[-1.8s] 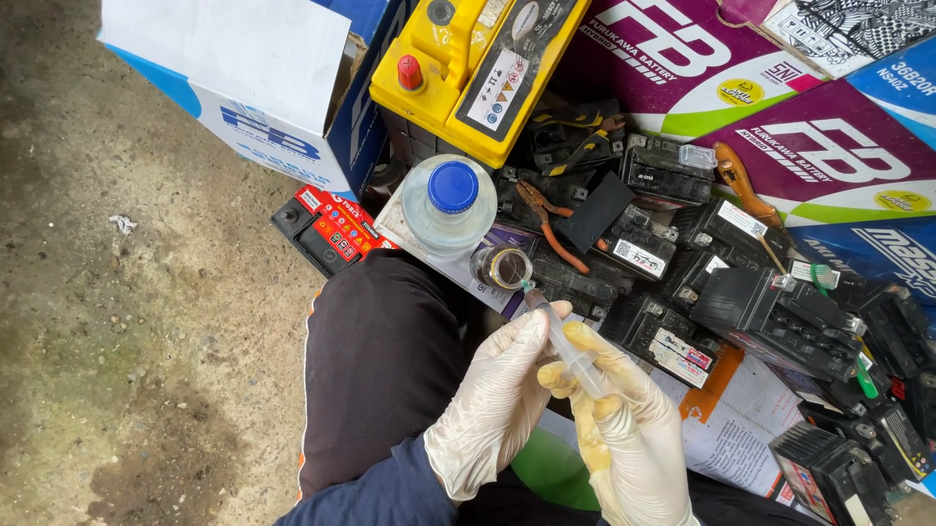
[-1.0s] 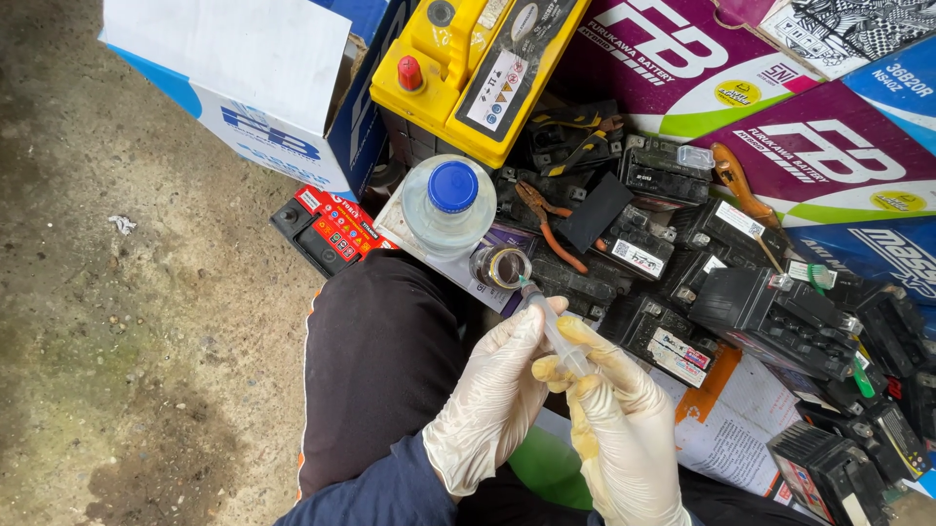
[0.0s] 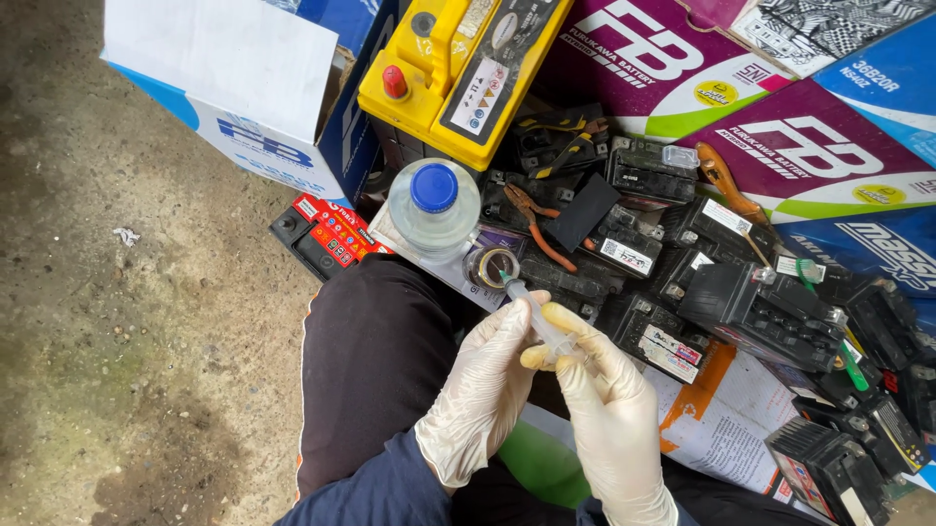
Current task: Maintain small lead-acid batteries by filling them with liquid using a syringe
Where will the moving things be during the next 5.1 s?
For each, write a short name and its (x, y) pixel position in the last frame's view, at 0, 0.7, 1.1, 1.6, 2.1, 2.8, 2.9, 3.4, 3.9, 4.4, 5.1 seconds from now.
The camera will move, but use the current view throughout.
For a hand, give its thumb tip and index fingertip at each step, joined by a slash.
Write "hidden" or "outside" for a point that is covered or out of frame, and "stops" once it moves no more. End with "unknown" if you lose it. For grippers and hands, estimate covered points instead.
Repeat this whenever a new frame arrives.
clear plastic syringe with needle: (544, 324) (781, 375) outside outside outside outside outside outside (934, 296) outside outside
left hand: (520, 307)/(549, 300) (739, 352)/(781, 371) outside (883, 246)/(894, 241) (878, 248)/(885, 241) (886, 256)/(894, 253) (880, 254)/(891, 251) (887, 254)/(895, 251) (885, 255)/(894, 254) (872, 256)/(884, 250) (894, 256)/(898, 254)
right hand: (560, 358)/(554, 311) (803, 429)/(775, 382) outside outside outside outside outside outside outside outside outside/(935, 254)

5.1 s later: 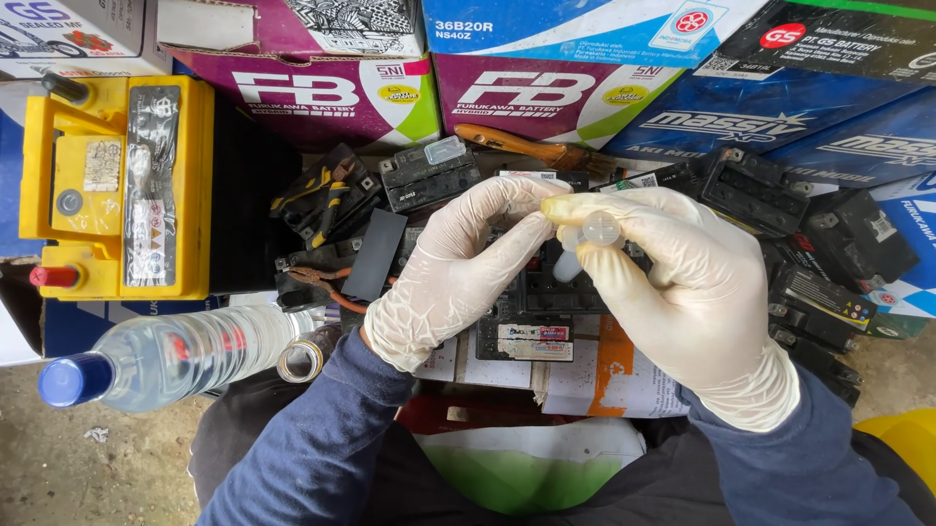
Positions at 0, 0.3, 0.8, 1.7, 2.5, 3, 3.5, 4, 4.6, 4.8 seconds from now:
clear plastic syringe with needle: (579, 250) (570, 255) (571, 255) (543, 252) (564, 220) (574, 214) (577, 216) (578, 213) (586, 216) (587, 213)
left hand: (548, 219)/(564, 208) (547, 217)/(562, 207) (533, 258)/(564, 214) (562, 292)/(580, 245) (577, 265)/(568, 257) (581, 266)/(592, 236) (584, 267)/(590, 245) (581, 261)/(597, 238) (582, 215)/(619, 199) (585, 215)/(617, 188)
right hand: (588, 234)/(565, 208) (576, 242)/(554, 220) (579, 241)/(559, 220) (555, 240)/(516, 223) (573, 183)/(543, 173) (581, 172)/(560, 160) (588, 168)/(566, 157) (588, 171)/(563, 165) (605, 173)/(573, 172) (600, 175)/(567, 152)

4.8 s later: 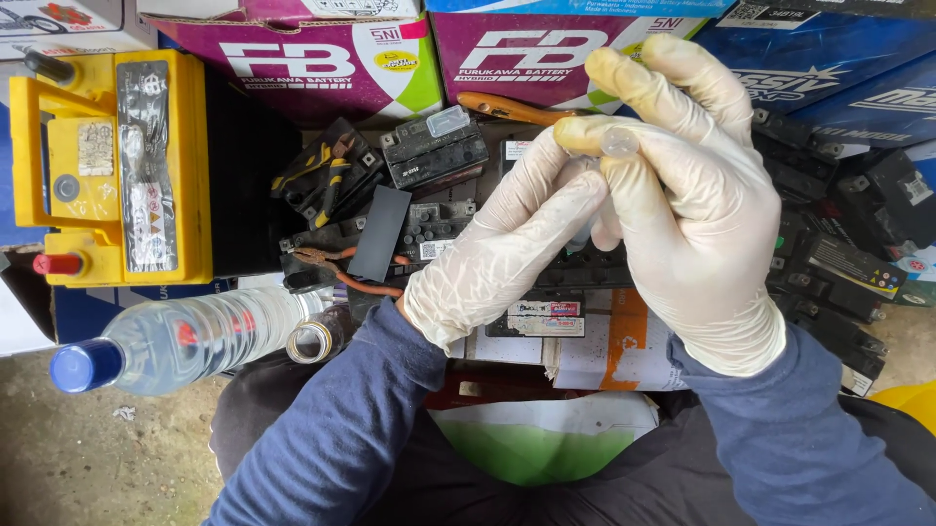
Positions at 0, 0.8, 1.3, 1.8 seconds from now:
clear plastic syringe with needle: (598, 183) (611, 167) stops
left hand: (595, 185)/(631, 155) (612, 186)/(632, 147) (604, 167)/(647, 146) (601, 152)/(638, 137)
right hand: (613, 140)/(576, 117) (632, 122)/(598, 109) (615, 133)/(574, 122) (614, 124)/(587, 127)

